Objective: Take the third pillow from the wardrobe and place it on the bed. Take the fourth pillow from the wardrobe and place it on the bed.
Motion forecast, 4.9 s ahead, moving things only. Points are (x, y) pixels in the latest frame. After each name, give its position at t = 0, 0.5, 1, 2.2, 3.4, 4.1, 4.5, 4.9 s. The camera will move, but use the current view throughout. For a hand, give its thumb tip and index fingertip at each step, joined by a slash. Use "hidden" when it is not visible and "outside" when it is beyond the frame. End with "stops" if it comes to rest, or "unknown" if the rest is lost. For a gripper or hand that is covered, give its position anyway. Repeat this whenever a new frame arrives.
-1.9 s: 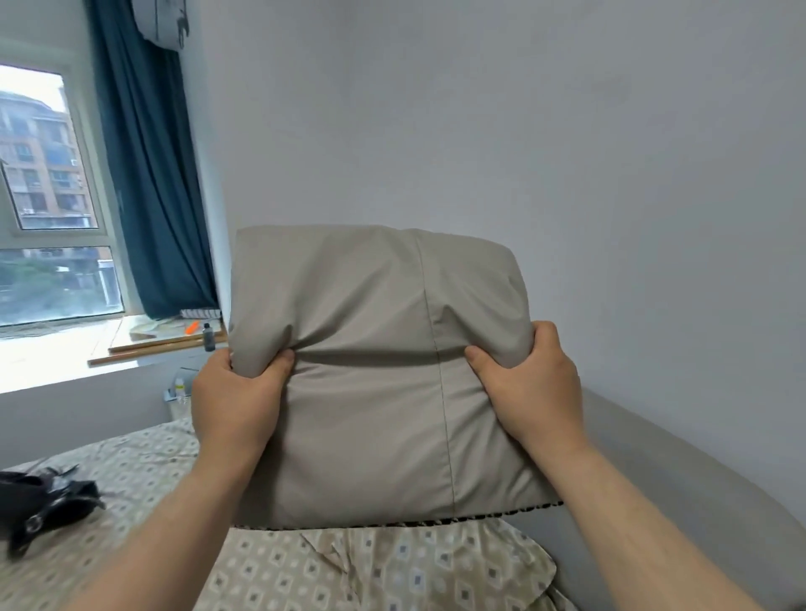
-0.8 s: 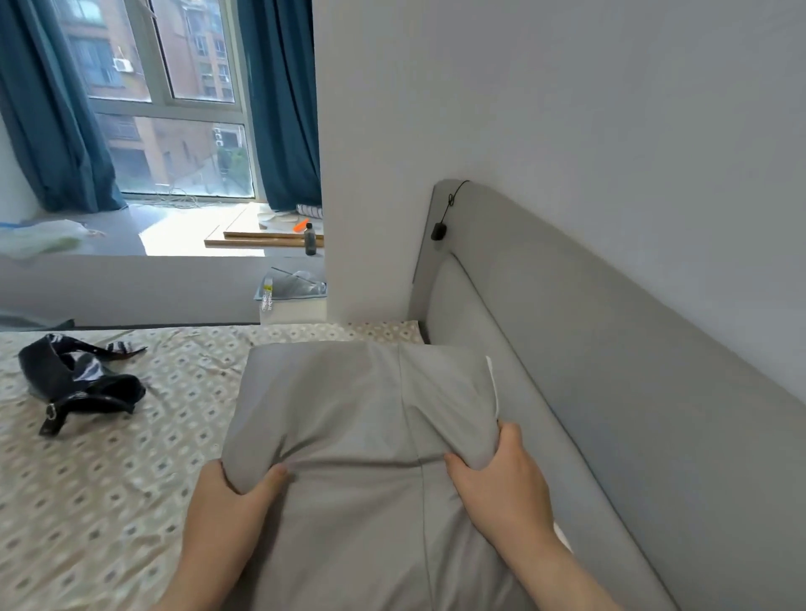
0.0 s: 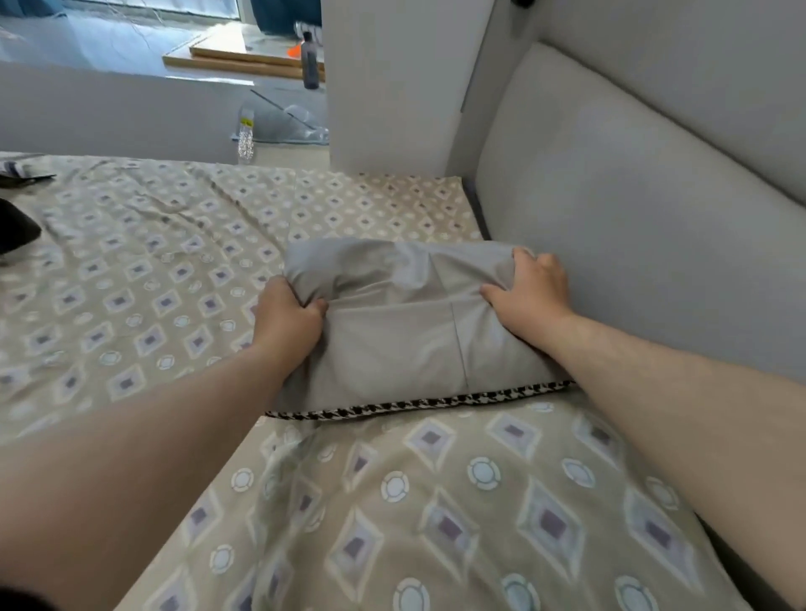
grey pillow with houndstooth trim: (413, 325) (395, 336) (412, 308) (373, 309) (373, 309) hidden hidden hidden
left hand: (322, 293)/(302, 293) (341, 350)/(287, 321) (344, 324)/(316, 289) (171, 354)/(187, 278) unknown
right hand: (482, 282)/(515, 258) (472, 327)/(515, 300) (472, 323)/(518, 277) (487, 323)/(489, 270) unknown

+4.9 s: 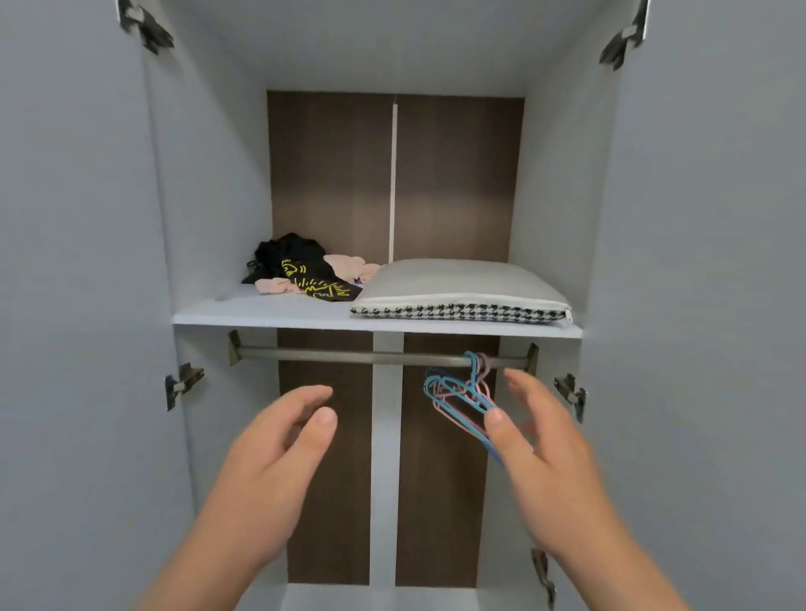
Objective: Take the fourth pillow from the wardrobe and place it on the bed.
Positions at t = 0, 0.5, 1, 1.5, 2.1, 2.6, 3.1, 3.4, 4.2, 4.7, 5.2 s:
grey pillow with white zipper and houndstooth trim: (461, 290) (461, 290) (460, 292) (452, 293) (434, 231) (421, 291) (325, 463) outside hidden hidden hidden
left hand: (327, 408)/(337, 385) (404, 229)/(394, 221) (428, 258)/(408, 266) (423, 268)/(402, 264) (405, 197)/(386, 199) (371, 239)/(338, 243) (194, 375)/(109, 409) unknown
right hand: (486, 405)/(496, 361) (478, 249)/(502, 231) (481, 248)/(505, 263) (481, 264)/(504, 272) (482, 202)/(504, 207) (479, 243)/(507, 258) (410, 369)/(445, 376) outside unknown

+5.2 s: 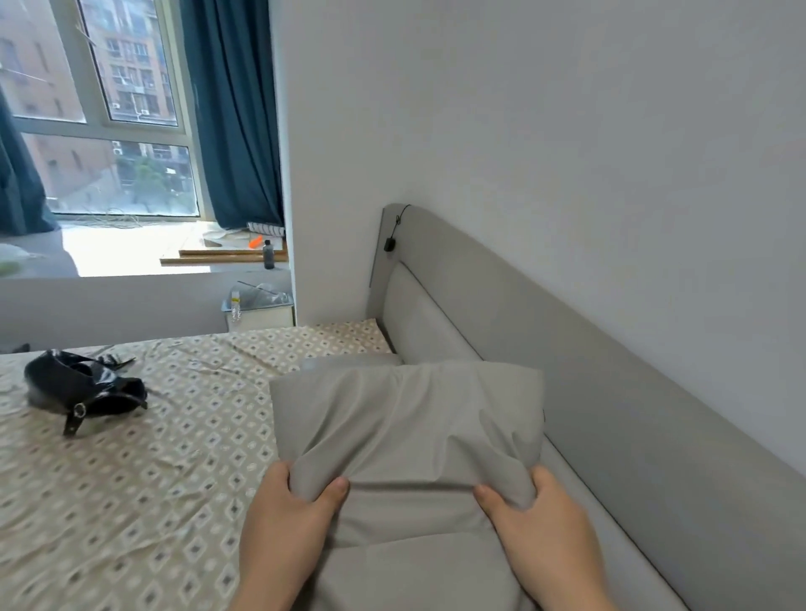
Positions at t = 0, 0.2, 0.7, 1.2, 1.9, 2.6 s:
grey pillow with white zipper and houndstooth trim: (413, 498) (386, 453) (383, 399) (377, 403) (362, 392) (362, 386)
left hand: (347, 474)/(312, 485) (331, 439)/(300, 449) (345, 383)/(325, 389) (351, 382)/(334, 381) (338, 398)/(318, 386) (352, 399)/(341, 380)
right hand: (476, 477)/(509, 490) (441, 433)/(465, 441) (418, 384)/(433, 389) (401, 379)/(413, 383) (390, 386)/(404, 373) (385, 392)/(390, 376)

